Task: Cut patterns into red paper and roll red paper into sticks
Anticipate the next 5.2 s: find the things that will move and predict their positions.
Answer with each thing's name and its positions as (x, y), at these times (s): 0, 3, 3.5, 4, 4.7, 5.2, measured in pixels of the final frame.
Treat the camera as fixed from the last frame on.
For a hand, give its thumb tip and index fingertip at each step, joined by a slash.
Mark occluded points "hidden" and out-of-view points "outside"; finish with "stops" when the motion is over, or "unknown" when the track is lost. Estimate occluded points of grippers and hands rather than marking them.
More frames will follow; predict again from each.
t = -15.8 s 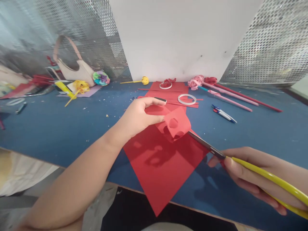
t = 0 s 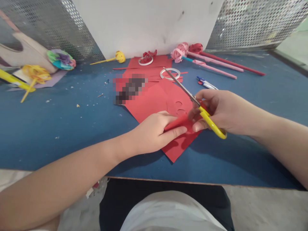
scissors with yellow and red handles: (200, 109) (193, 116) (191, 117) (191, 117) hidden hidden
left hand: (189, 129)/(178, 136) (183, 130)/(178, 128) (182, 131)/(177, 128) (180, 131)/(178, 132) (182, 132)/(170, 118) (183, 133)/(170, 119)
right hand: (191, 129)/(196, 110) (188, 126)/(196, 119) (183, 129)/(195, 120) (183, 129)/(195, 120) unknown

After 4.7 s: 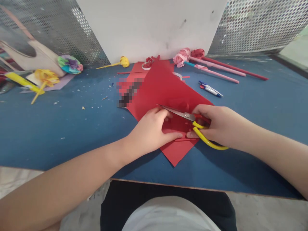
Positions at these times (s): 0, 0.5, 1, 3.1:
left hand: (184, 136)/(172, 121) (185, 136)/(172, 122) (187, 139)/(176, 129) (179, 141)/(178, 121)

